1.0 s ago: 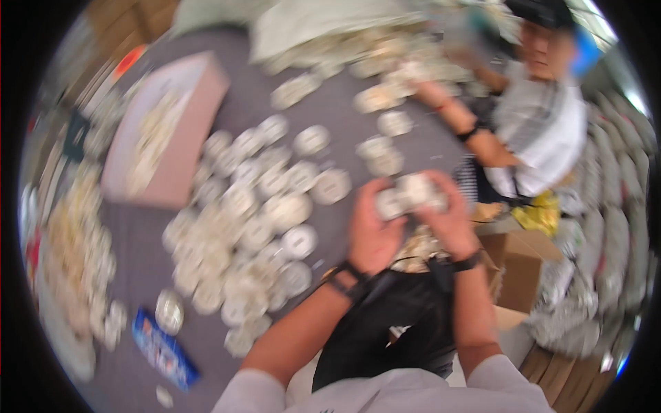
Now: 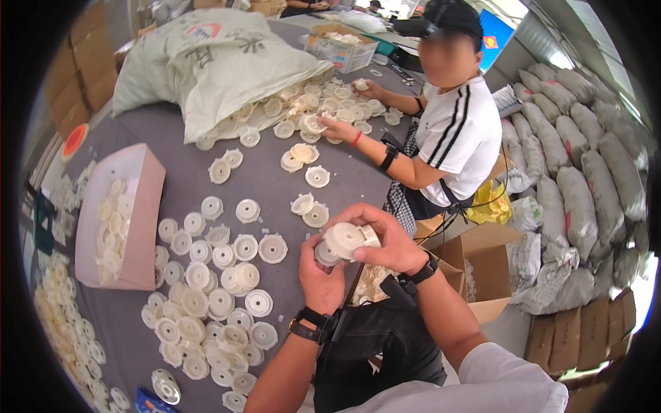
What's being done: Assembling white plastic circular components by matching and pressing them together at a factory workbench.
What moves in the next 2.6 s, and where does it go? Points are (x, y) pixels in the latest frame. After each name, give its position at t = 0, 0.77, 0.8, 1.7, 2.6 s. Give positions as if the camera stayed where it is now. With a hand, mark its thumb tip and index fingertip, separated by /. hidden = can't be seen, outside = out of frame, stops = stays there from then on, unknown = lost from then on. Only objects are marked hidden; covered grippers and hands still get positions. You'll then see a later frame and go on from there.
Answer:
white round plastic disc: (327, 252) (333, 250) (333, 250) (252, 237) (221, 255)
white tabbed plastic cover: (346, 239) (355, 231) (354, 231) (352, 232) (412, 246)
left hand: (342, 260)/(322, 234) (342, 262)/(321, 233) (345, 261)/(323, 231) (283, 243)/(222, 231) (338, 259)/(343, 245)
right hand: (350, 260)/(335, 224) (358, 231)/(348, 226) (361, 230)/(350, 226) (358, 230)/(348, 225) (411, 249)/(405, 239)

